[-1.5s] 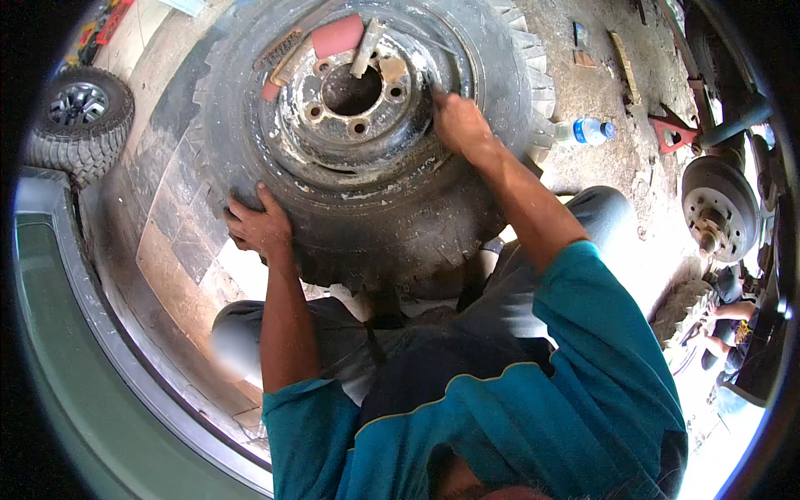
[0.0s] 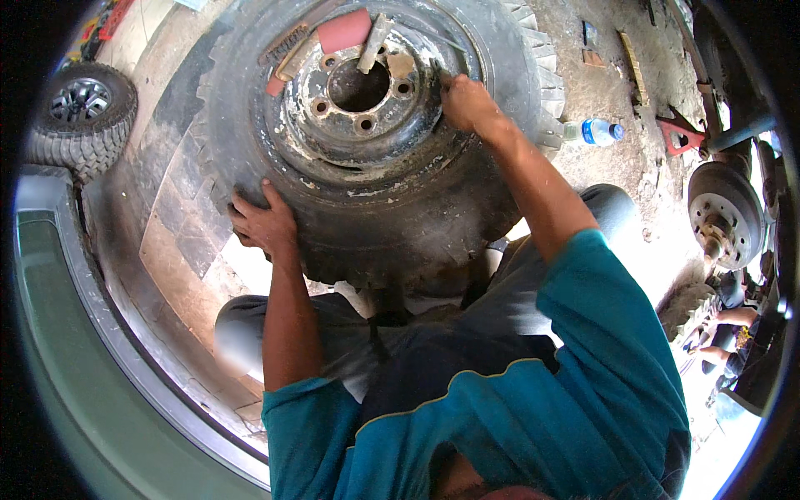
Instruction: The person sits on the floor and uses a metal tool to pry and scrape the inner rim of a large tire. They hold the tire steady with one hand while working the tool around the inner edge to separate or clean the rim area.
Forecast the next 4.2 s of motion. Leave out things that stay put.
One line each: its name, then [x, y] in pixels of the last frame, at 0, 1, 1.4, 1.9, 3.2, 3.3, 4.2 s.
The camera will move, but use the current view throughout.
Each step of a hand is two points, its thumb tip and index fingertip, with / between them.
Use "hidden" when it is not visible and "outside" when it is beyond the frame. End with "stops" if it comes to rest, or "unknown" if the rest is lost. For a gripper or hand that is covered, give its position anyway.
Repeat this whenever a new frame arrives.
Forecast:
right hand: [451, 98]/[447, 93] [447, 89]/[446, 89] [449, 90]/[445, 85] [449, 87]/[442, 78] [450, 89]/[447, 82] [449, 87]/[453, 89] [454, 118]/[449, 100]

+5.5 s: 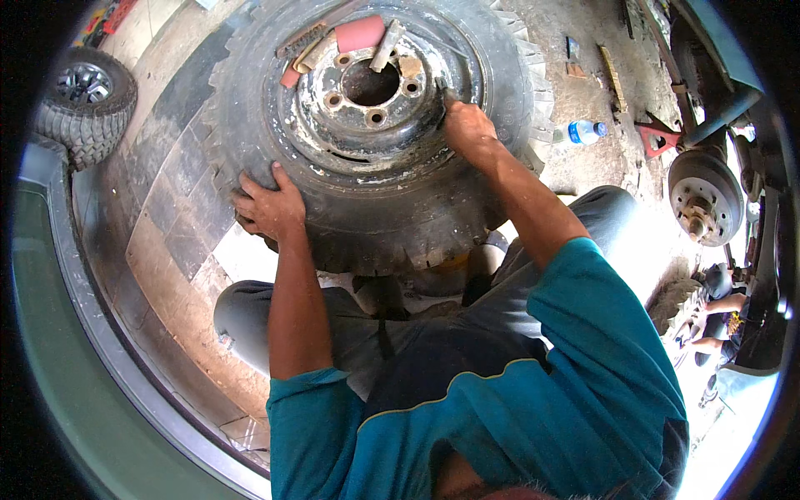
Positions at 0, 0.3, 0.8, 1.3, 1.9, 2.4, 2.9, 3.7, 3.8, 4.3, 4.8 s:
flat dark metal scraper blade: [449, 95] [446, 89] [445, 90] [448, 97] [447, 100] [446, 95] [427, 107] [442, 102] [446, 93] [445, 90] [444, 86]
right hand: [454, 111]/[451, 102] [453, 108]/[453, 109] [450, 110]/[448, 109] [451, 121]/[445, 109] [449, 121]/[446, 111] [450, 114]/[446, 106] [436, 116]/[438, 114] [445, 115]/[441, 108] [446, 108]/[440, 101] [443, 108]/[441, 104] [443, 99]/[441, 96]

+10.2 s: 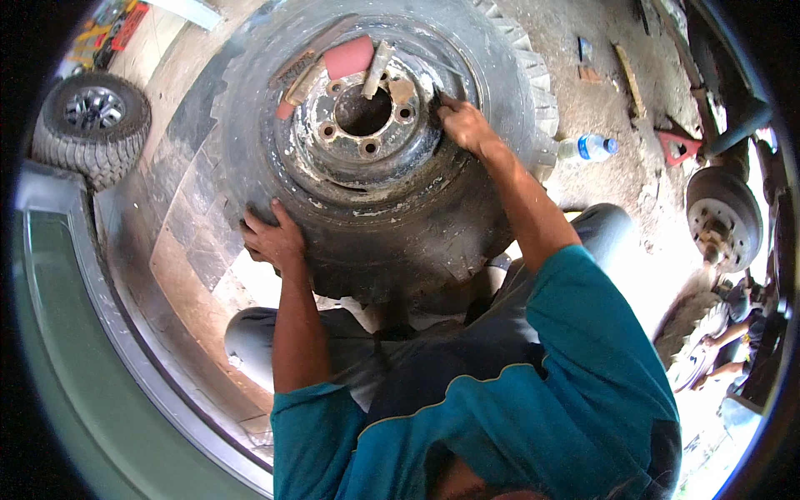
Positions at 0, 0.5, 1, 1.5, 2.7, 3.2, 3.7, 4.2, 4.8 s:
flat dark metal scraper blade: [444, 100] [477, 89] [487, 97] [489, 90] [457, 119] [464, 86] [453, 79] [451, 75] [443, 111]
right hand: [444, 108]/[445, 97] [468, 93]/[476, 84] [472, 100]/[477, 95] [469, 110]/[477, 99] [456, 119]/[465, 117] [442, 114]/[450, 117] [431, 121]/[443, 123] [431, 116]/[441, 117] [436, 110]/[446, 117]

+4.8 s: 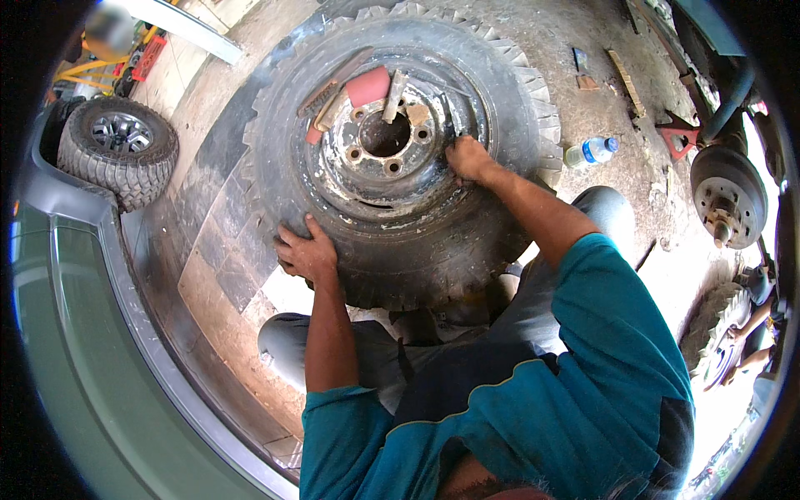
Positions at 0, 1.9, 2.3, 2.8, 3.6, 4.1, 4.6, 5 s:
flat dark metal scraper blade: [455, 132] [457, 137] [466, 110] [471, 119] [471, 98] [474, 112] [467, 96] [451, 135]
left hand: [309, 218]/[278, 228] [309, 218]/[278, 226] [310, 215]/[280, 226] [325, 214]/[283, 222] unknown
right hand: [448, 132]/[458, 139] [450, 143]/[456, 158] [463, 132]/[469, 135] [477, 145]/[482, 142] [471, 130]/[476, 128] [460, 124]/[467, 130] [449, 129]/[458, 138] [449, 141]/[456, 145]

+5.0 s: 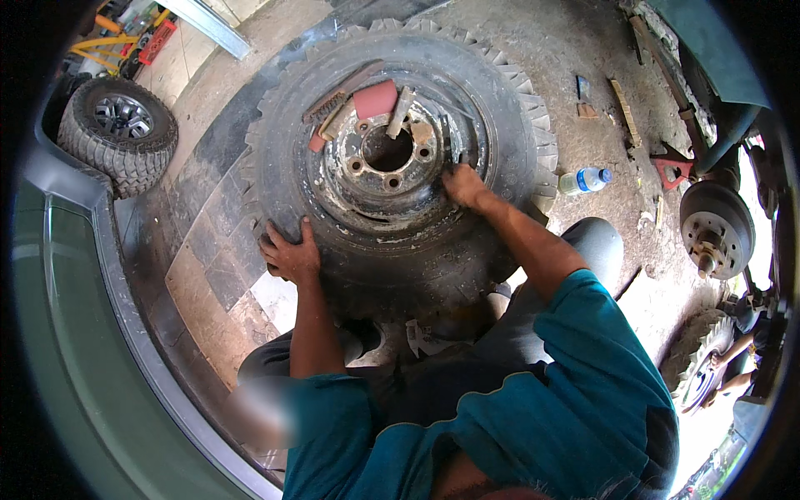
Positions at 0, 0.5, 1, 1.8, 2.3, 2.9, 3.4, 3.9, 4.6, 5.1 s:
right hand: [447, 161]/[454, 165] [448, 156]/[455, 161] [447, 157]/[456, 157] [450, 154]/[457, 157] [451, 158]/[455, 171] [447, 163]/[452, 176] [444, 170]/[447, 184] [443, 171]/[445, 181] [440, 188]/[444, 199] [445, 184]/[448, 192]

